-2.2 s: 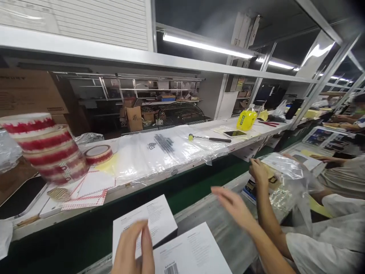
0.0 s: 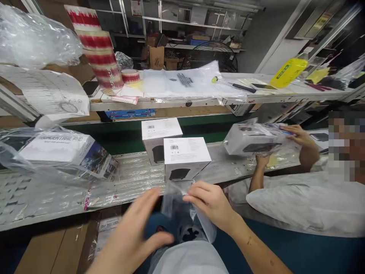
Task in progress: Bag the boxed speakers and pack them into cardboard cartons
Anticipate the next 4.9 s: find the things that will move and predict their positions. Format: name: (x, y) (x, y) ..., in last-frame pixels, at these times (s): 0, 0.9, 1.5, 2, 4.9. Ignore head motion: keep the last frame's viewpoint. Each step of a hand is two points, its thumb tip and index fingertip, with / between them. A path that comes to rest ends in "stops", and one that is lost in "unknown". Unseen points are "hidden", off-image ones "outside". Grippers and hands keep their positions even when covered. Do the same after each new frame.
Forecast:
white speaker box: (186, 158) (186, 158) (186, 158) (186, 158) (192, 174)
clear plastic bag: (185, 209) (192, 197) (195, 196) (192, 184) (188, 161)
left hand: (172, 221)/(164, 191) (167, 176)/(163, 187) (182, 213)/(185, 194) (166, 188)/(166, 197) (162, 138)/(161, 151)
right hand: (186, 196)/(188, 200) (211, 189)/(201, 188) (198, 178)/(196, 181) (223, 174)/(232, 180) (208, 130)/(204, 140)

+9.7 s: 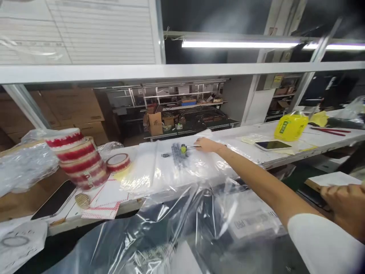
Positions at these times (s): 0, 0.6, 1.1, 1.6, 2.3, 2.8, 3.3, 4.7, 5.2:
white speaker box: (184, 260) (184, 260) (184, 260) (184, 260) (184, 260) (184, 260) (184, 260) outside outside
right hand: (194, 146)/(193, 143) outside unknown

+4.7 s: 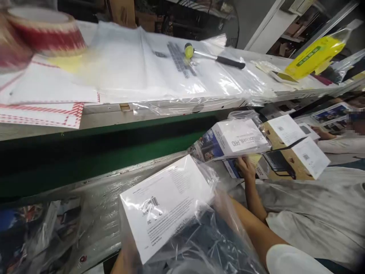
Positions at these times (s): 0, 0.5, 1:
white speaker box: (168, 209) (181, 214) outside
right hand: (243, 154)/(235, 159) (245, 172)/(232, 174) (196, 251)/(168, 213)

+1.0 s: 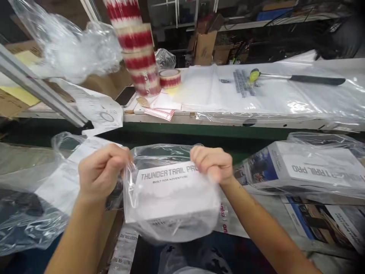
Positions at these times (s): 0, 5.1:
right hand: (213, 170)/(202, 172) outside

